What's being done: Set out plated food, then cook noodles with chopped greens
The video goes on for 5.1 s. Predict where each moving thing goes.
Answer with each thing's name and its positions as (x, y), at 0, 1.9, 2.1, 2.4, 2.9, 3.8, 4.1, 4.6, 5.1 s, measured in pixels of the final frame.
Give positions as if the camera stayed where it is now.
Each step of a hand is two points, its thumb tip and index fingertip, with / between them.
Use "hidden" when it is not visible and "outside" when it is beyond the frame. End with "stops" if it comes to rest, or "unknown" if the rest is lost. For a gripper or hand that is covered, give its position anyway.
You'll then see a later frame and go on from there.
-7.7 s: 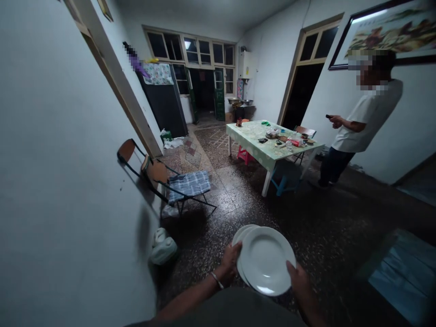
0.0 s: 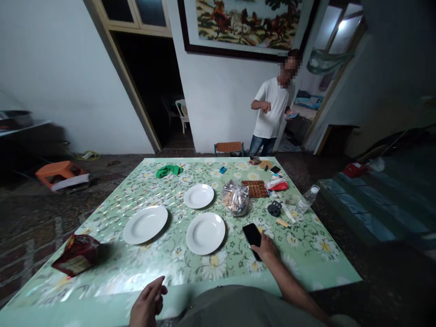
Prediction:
clear carrier bag with dark food: (236, 198) (235, 200) (235, 203) (215, 232) (151, 287) (136, 283) (149, 281) (135, 281) (113, 285)
small clear food bag: hidden hidden hidden hidden hidden hidden hidden (141, 288) (107, 257)
left hand: (165, 277)/(165, 283) (161, 303)/(160, 310) (168, 287)/(169, 292) (188, 252)/(182, 241) (128, 271)/(125, 278) unknown
right hand: (254, 246)/(263, 233) (233, 182)/(233, 187) (228, 181)/(228, 187) (200, 201)/(201, 209) (119, 268)/(125, 273) (145, 275)/(144, 266) (154, 272)/(159, 261) (146, 264)/(149, 265) (128, 248)/(138, 246)

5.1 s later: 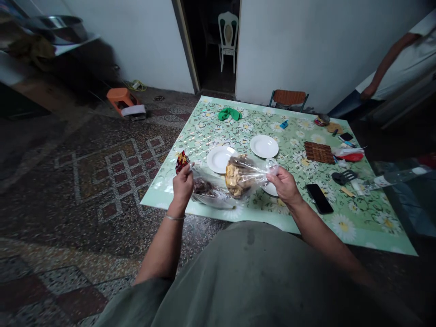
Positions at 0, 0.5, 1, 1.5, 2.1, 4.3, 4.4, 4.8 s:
clear carrier bag with dark food: (224, 195) (209, 193) (200, 188) stops
small clear food bag: (244, 176) (272, 186) (255, 199) (254, 202) (254, 203) (250, 197) (251, 197) (263, 198)
right hand: (267, 174)/(266, 175) (275, 175)/(277, 177) (258, 192)/(257, 187) (255, 189)/(256, 191) (256, 194)/(256, 189) (262, 208)/(267, 208) (260, 209)/(264, 210) (281, 197)/(278, 201)

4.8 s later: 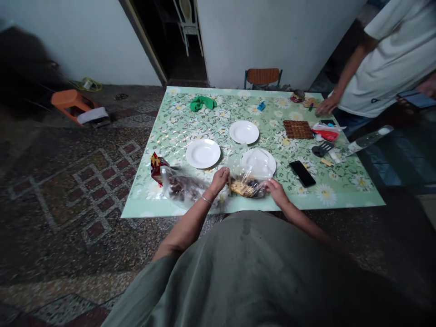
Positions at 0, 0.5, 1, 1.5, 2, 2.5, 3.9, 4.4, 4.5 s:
small clear food bag: (248, 185) (260, 169) (260, 162) (265, 159) (267, 159) (262, 162) (261, 155) stops
left hand: (228, 169)/(226, 177) (241, 156)/(239, 162) (246, 168)/(244, 168) (251, 155)/(249, 158) (252, 153)/(251, 156) (262, 162)/(260, 161) (252, 158)/(253, 161) stops

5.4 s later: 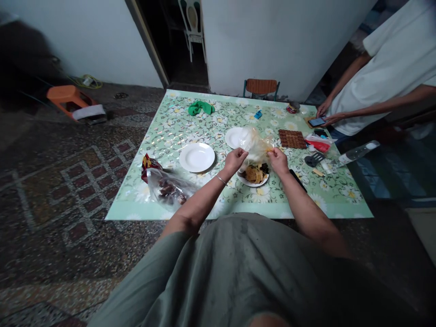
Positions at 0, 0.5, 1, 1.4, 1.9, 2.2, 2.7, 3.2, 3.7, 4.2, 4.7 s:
black smartphone: (298, 181) (298, 181) (298, 181) (298, 181) (298, 181) (295, 179) (321, 183) (332, 188) stops
small clear food bag: (256, 148) (260, 140) (264, 175) (278, 195) (278, 212) (277, 194) (305, 186) (297, 185) (308, 179) (304, 174) (309, 179)
left hand: (246, 153)/(245, 157) (248, 150)/(245, 150) (258, 173)/(254, 169) (267, 200)/(263, 189) (275, 202)/(270, 204) (284, 197)/(277, 198) (306, 184)/(297, 186) (309, 172)/(305, 172) (288, 165)/(288, 162) (296, 181)/(294, 180) (304, 193)/(300, 195)
right hand: (268, 152)/(268, 154) (272, 145)/(273, 147) (275, 166)/(276, 167) (294, 192)/(292, 195) (303, 202)/(305, 204) (286, 188)/(302, 178) (310, 188)/(328, 182) (300, 184)/(298, 179) (328, 177)/(323, 178) (321, 171)/(317, 173) (323, 177)/(324, 176)

